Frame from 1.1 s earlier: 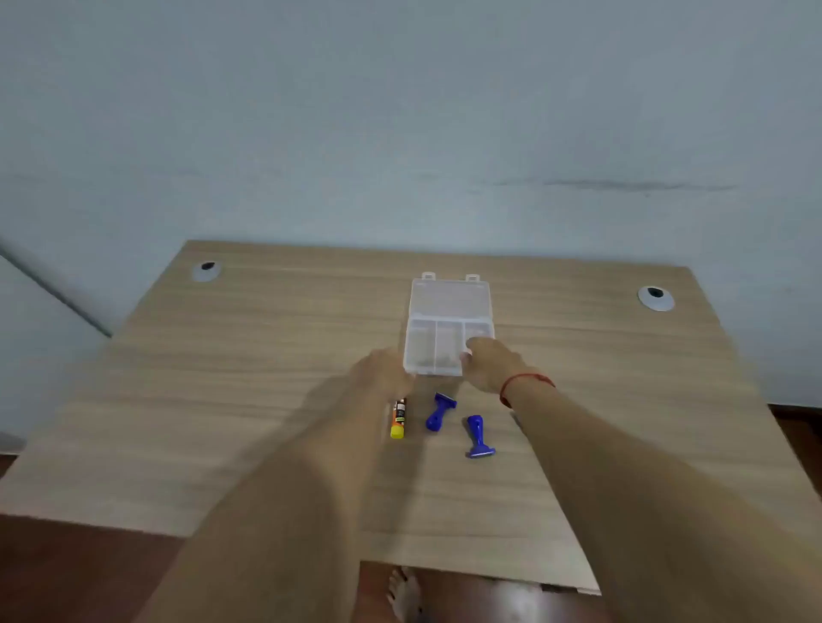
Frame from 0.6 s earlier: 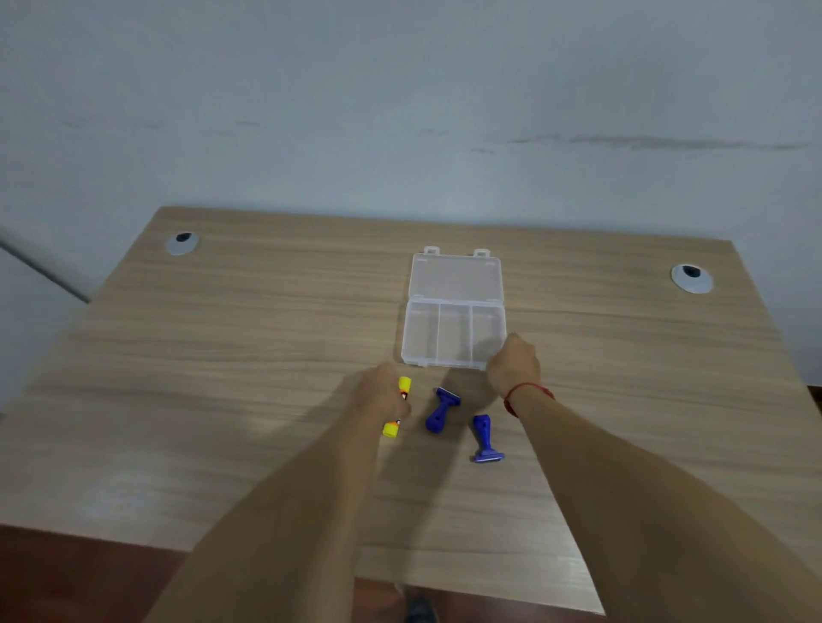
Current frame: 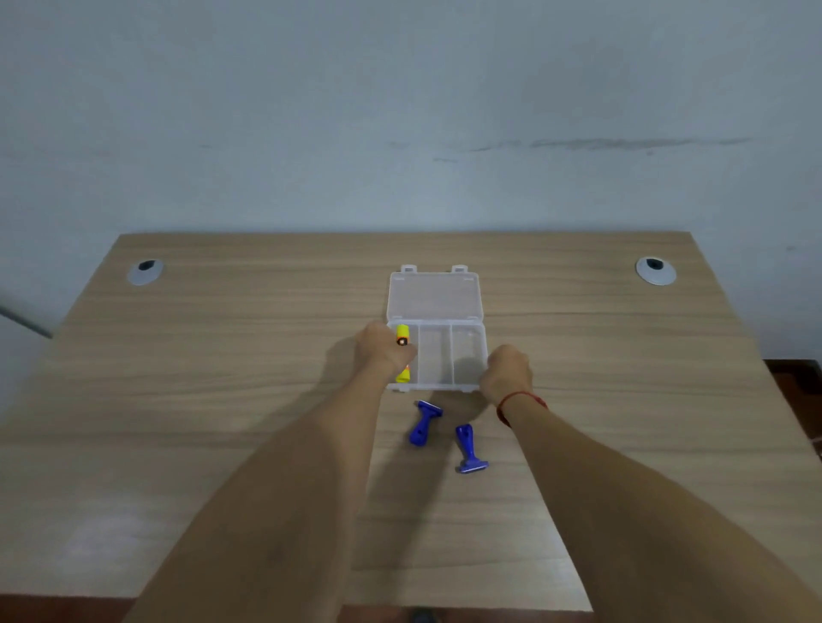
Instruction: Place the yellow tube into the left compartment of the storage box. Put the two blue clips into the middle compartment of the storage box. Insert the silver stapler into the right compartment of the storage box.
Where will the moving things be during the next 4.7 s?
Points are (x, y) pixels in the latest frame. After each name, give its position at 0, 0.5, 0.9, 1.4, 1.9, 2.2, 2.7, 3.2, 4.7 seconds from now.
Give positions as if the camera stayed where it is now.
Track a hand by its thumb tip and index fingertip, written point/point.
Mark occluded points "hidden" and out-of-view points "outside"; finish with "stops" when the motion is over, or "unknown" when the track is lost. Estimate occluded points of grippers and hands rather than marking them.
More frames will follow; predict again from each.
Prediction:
blue clip: (424, 423) (424, 423) (430, 414) (429, 356) (433, 339) stops
blue clip: (469, 448) (469, 448) (467, 443) (462, 381) (449, 355) stops
silver and light blue stapler: hidden hidden (546, 442) hidden hidden hidden (542, 445) (524, 413) (470, 357)
left hand: (409, 348)/(398, 351) (414, 364)/(402, 361) (432, 427)/(421, 418) (430, 369)/(427, 363) (432, 344)/(422, 338) (425, 339)/(419, 339) (472, 376)/(420, 331) (466, 372)/(423, 343) (396, 260)/(395, 287)
right hand: (492, 373)/(491, 365) (495, 382)/(500, 377) (462, 457)/(491, 456) (459, 398)/(471, 401) (434, 359)/(455, 359) (437, 358)/(455, 360) (508, 410)/(538, 409) (511, 402)/(528, 400) (487, 261)/(470, 294)

